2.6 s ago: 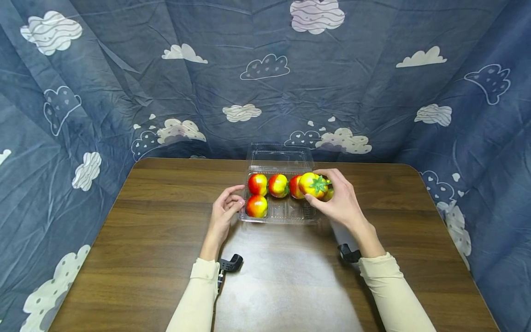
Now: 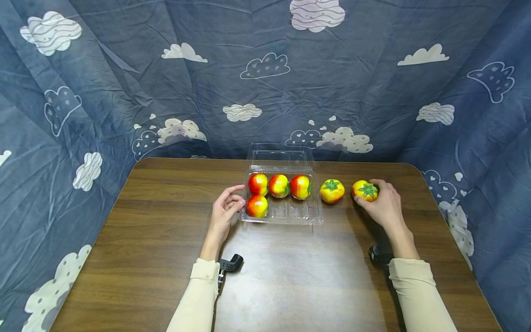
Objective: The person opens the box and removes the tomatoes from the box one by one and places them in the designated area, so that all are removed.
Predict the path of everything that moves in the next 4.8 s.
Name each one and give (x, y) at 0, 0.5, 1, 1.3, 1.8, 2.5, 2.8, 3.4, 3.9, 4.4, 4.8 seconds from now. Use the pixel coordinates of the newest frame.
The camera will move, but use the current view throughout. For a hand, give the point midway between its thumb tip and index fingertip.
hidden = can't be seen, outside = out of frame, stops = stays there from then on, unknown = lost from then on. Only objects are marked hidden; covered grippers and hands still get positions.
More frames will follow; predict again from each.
right hand: (370, 189) (371, 186) (369, 180) (362, 177) (342, 177) (319, 178) (314, 179) (308, 184) (306, 186) (307, 186) (308, 181)

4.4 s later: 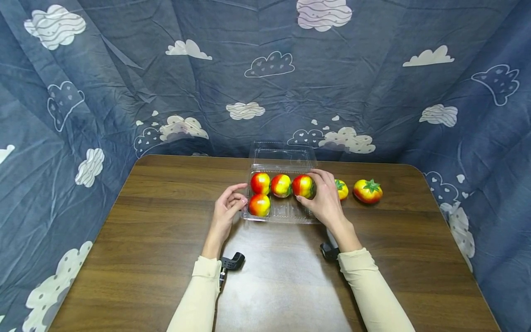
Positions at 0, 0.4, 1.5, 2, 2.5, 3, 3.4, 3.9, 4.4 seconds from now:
red and yellow tomato: (303, 186) (305, 182) (317, 179) (330, 178) (346, 178) (365, 178) (380, 180) (397, 184) (403, 188)
right hand: (309, 186) (311, 181) (321, 178) (334, 177) (350, 176) (368, 176) (383, 177) (402, 181) (407, 185)

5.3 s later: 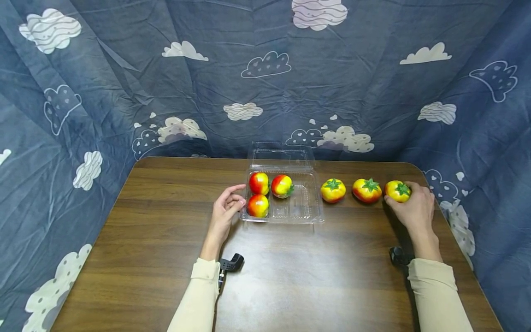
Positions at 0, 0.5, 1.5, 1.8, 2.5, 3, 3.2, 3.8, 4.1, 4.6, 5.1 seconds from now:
right hand: (403, 191) (405, 189) (386, 175) (373, 173) (339, 176) (325, 178) (315, 179) (298, 183) (292, 185) stops

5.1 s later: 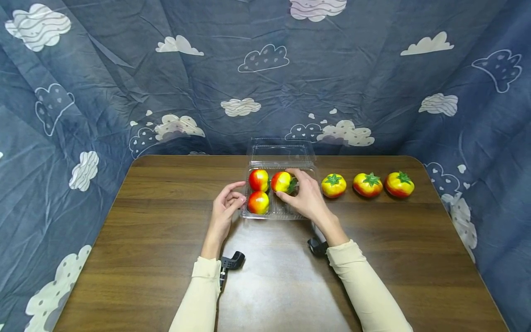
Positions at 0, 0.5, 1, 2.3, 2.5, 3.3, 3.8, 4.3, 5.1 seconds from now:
red and yellow tomato: (284, 184) (292, 182) (299, 185) (333, 193) (341, 196) (344, 212) (344, 216) (342, 220) (342, 220)
right hand: (289, 182) (295, 180) (302, 183) (335, 189) (343, 190) (346, 206) (346, 210) (347, 202) (325, 194)

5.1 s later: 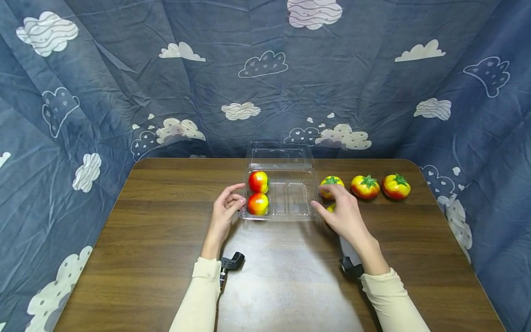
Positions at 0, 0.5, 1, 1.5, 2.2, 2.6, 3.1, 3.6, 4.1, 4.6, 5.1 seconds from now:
red and yellow tomato: (258, 205) (258, 205) (258, 205) (258, 205) (257, 203) (258, 203) (261, 202) (273, 200) (284, 201) (292, 201) (310, 197)
right hand: (323, 195) (303, 194) (290, 195) (274, 199) (265, 201) (264, 202) (267, 201) (276, 199) (286, 201) (293, 201) (310, 195)

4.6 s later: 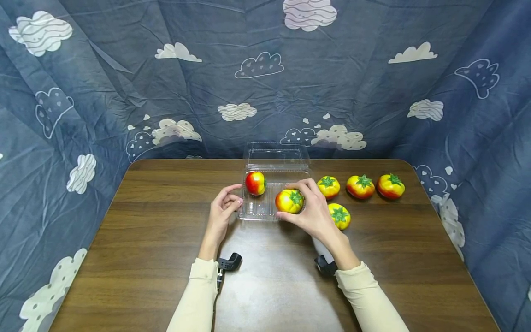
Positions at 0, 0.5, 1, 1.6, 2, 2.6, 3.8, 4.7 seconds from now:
red and yellow tomato: (289, 201) (306, 197) (325, 195) (349, 198) (363, 201) (368, 207) (368, 212) (362, 209)
right hand: (290, 201) (307, 195) (325, 194) (350, 194) (362, 196) (369, 203) (372, 204) (357, 189)

